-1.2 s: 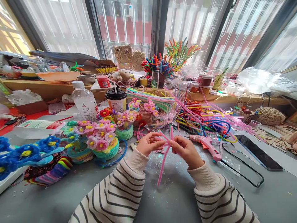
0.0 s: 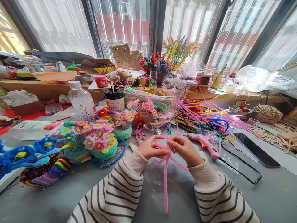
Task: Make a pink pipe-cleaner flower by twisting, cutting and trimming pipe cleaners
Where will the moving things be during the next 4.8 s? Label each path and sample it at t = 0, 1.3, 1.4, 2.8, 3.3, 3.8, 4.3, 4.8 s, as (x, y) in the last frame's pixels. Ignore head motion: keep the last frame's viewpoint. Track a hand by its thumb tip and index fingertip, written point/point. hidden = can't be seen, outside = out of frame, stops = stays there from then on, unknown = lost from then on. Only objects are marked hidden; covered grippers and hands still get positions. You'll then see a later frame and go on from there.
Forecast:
pink pipe-cleaner flower with long stem: (168, 154) (163, 143) (162, 142) (164, 138) (170, 140) (172, 139) (175, 137) (179, 134)
left hand: (168, 152)/(164, 139) (164, 141)/(155, 134) (163, 140)/(155, 133) (163, 141)/(156, 132) (166, 144)/(159, 135) (164, 141)/(157, 128) (165, 141)/(156, 127) (159, 137)/(150, 127)
right hand: (168, 142)/(170, 145) (170, 140)/(170, 142) (168, 142)/(168, 143) (168, 144)/(167, 147) (171, 140)/(170, 142) (174, 139)/(172, 140) (178, 135)/(177, 134) (181, 133)/(180, 133)

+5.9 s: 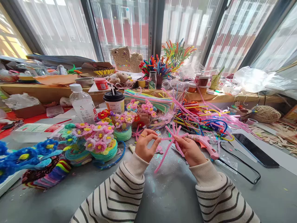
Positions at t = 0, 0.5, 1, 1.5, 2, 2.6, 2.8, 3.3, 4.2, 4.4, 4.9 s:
pink pipe-cleaner flower with long stem: (174, 139) (172, 141) (165, 145) (163, 141) stops
left hand: (160, 140)/(160, 142) (155, 135)/(154, 136) (164, 144)/(162, 144) (162, 141)/(160, 140) stops
right hand: (175, 137)/(173, 137) (173, 140)/(171, 140) (171, 141)/(168, 146) (169, 146)/(168, 140) (172, 142)/(169, 143) (168, 141)/(169, 140) (167, 143)/(167, 142) (166, 144)/(164, 141) (166, 145)/(164, 141) (165, 143)/(164, 143) (167, 146)/(163, 142)

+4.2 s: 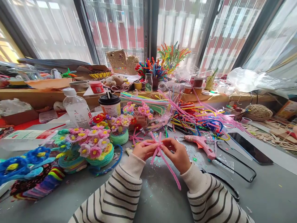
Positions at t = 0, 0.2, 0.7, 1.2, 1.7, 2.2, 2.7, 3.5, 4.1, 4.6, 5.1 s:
pink pipe-cleaner flower with long stem: (159, 145) (159, 146) (159, 145) (160, 148) (162, 151) (159, 150) (159, 152) (160, 151) (161, 151) (161, 152) (162, 149)
left hand: (160, 145)/(157, 143) (160, 145)/(157, 143) (159, 146)/(156, 143) (160, 147)/(156, 145) (163, 150)/(159, 150) (161, 149)/(157, 147) (161, 151)/(156, 144) (162, 149)/(157, 140) (162, 150)/(158, 141) (164, 151)/(161, 145) (162, 148)/(155, 141)
right hand: (163, 147)/(161, 144) (162, 146)/(162, 146) (164, 149)/(160, 145) (163, 149)/(163, 151) (164, 150)/(168, 155) (165, 152)/(160, 150) (163, 153)/(163, 156) (168, 150)/(164, 154) (165, 154)/(165, 156) (166, 153)/(170, 157) (172, 151)/(169, 146)

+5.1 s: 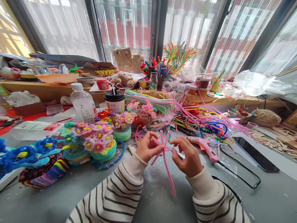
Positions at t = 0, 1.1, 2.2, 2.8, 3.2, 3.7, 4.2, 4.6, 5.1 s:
left hand: (165, 147)/(157, 139) (165, 147)/(158, 140) (163, 145)/(155, 137) (164, 145)/(158, 135) (166, 148)/(163, 139) (164, 146)/(164, 142) (165, 145)/(161, 147) (166, 147)/(164, 146) (166, 148)/(160, 147)
right hand: (174, 150)/(171, 145) (166, 152)/(170, 157) (166, 148)/(165, 152) (169, 144)/(168, 145) (173, 141)/(174, 143) (169, 144)/(168, 145) (166, 147)/(165, 146) (168, 145)/(168, 149) (169, 144)/(167, 146)

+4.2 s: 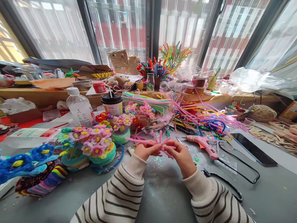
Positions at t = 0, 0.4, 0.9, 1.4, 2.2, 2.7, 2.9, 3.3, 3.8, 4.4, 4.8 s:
pink pipe-cleaner flower with long stem: (161, 146) (162, 147) (163, 147) (158, 142) (156, 141) (161, 145) (163, 147) (160, 143) stops
left hand: (164, 146)/(160, 148) (166, 147)/(163, 147) (165, 148)/(160, 148) (160, 142)/(156, 143) (155, 139)/(154, 140) (163, 145)/(160, 143) (166, 148)/(162, 147) (161, 143)/(157, 141) (159, 142)/(153, 139) (160, 143)/(155, 141) (160, 143)/(154, 142)
right hand: (165, 147)/(164, 146) (167, 145)/(167, 149) (169, 144)/(167, 146) (170, 143)/(171, 139) (160, 154)/(159, 150) (166, 145)/(165, 145) (168, 144)/(166, 144) (168, 144)/(167, 144) (166, 150)/(163, 147) (166, 146)/(166, 141) (167, 145)/(167, 142)

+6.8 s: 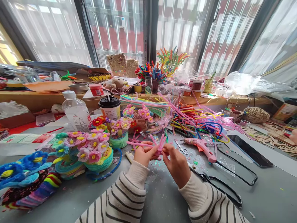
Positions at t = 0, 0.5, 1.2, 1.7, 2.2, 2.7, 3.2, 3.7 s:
left hand: (160, 145)/(151, 144) (160, 146)/(149, 143) (160, 147)/(149, 143) (161, 149)/(157, 146) (162, 147)/(153, 145) (158, 145)/(149, 142) (160, 147)/(154, 146) (158, 145)/(148, 143)
right hand: (164, 153)/(162, 147) (165, 154)/(161, 146) (161, 152)/(162, 154) (162, 154)/(162, 155) (163, 152)/(165, 157) (161, 156)/(161, 152) (161, 153)/(159, 156) (160, 150)/(157, 156)

